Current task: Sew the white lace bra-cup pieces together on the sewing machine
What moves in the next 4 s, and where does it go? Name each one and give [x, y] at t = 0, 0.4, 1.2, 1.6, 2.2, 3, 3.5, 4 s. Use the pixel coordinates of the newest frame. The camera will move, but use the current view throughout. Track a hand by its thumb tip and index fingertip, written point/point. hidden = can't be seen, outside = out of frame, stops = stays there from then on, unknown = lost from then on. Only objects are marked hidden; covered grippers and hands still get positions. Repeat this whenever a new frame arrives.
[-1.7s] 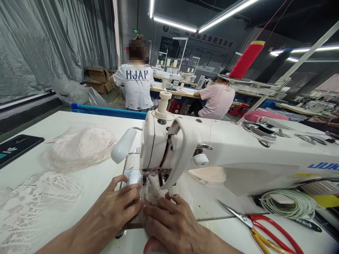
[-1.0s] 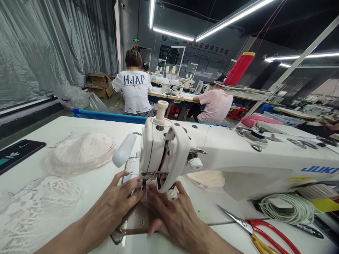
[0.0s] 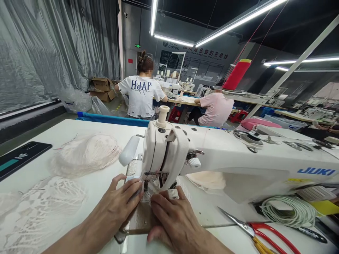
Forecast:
left hand: [139, 199]/[146, 195] [128, 192]/[142, 189] outside unknown
right hand: [143, 242]/[152, 210] [145, 215]/[153, 200] unknown

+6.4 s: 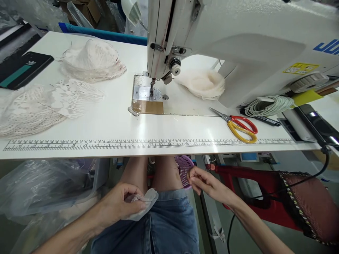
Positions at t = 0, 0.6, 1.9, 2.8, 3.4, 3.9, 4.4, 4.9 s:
white lace bra-cup piece: [144, 204] [150, 199] [158, 198] [157, 200] [161, 203] [155, 205] [155, 205] [155, 208]
left hand: [149, 204]/[143, 207] [162, 200]/[151, 205] [168, 201]/[159, 204] [167, 203]/[160, 206] [167, 206]/[160, 208] [154, 217]/[144, 216] [144, 211]/[141, 216] [150, 213]/[150, 210]
right hand: [189, 177]/[192, 183] [161, 199]/[159, 202] [175, 199]/[173, 200] [172, 200]/[171, 202] [164, 209]/[164, 198] [166, 204]/[167, 205] [172, 195]/[174, 197] [165, 201]/[167, 200]

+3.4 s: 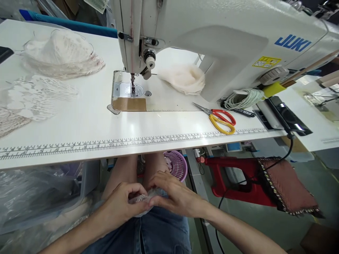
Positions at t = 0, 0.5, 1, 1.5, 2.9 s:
white lace bra-cup piece: [146, 200] [140, 203] [139, 203] [139, 207] [138, 203]
left hand: [152, 203]/[146, 205] [138, 216]/[129, 216] [126, 211]/[124, 217] [131, 212]/[134, 209] [138, 203]/[126, 209]
right hand: [148, 206]/[149, 195] [150, 201]/[152, 202] [156, 191]/[159, 193] [149, 198]/[152, 196] [139, 198]/[145, 202]

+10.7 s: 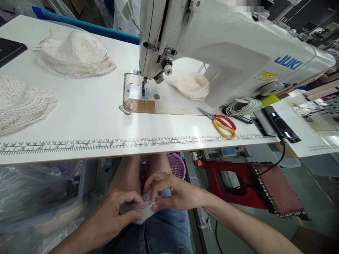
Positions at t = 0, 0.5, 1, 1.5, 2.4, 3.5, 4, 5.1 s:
white lace bra-cup piece: [143, 209] [142, 209] [143, 209] [144, 211] [143, 207] [141, 209] [135, 217] [133, 218]
left hand: [142, 211]/[143, 215] [139, 220]/[137, 219] [141, 223]/[141, 215] [140, 218]/[137, 224] [143, 216]/[141, 219] [132, 218]/[136, 221] [128, 220]/[139, 216] [119, 230]/[133, 205]
right hand: [151, 212]/[152, 208] [151, 209]/[151, 207] [151, 203]/[153, 202] [152, 222]/[147, 205] [148, 213]/[150, 210] [150, 220]/[149, 211] [149, 217]/[148, 211] [144, 219]/[145, 215]

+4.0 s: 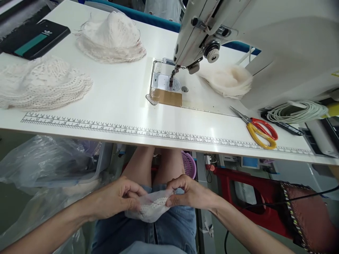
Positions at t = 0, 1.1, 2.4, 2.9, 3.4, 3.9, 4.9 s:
left hand: [144, 207]/[154, 206] [136, 214]/[148, 194] [150, 211]/[140, 212] [152, 214]/[147, 212] [151, 209]/[146, 214] [153, 205]/[142, 213] [153, 208]/[147, 216]
right hand: [167, 210]/[163, 204] [161, 211]/[160, 207] [151, 215]/[150, 208] [152, 213]/[151, 208] [155, 229]/[154, 203] [159, 202]/[159, 208] [157, 225]/[156, 205]

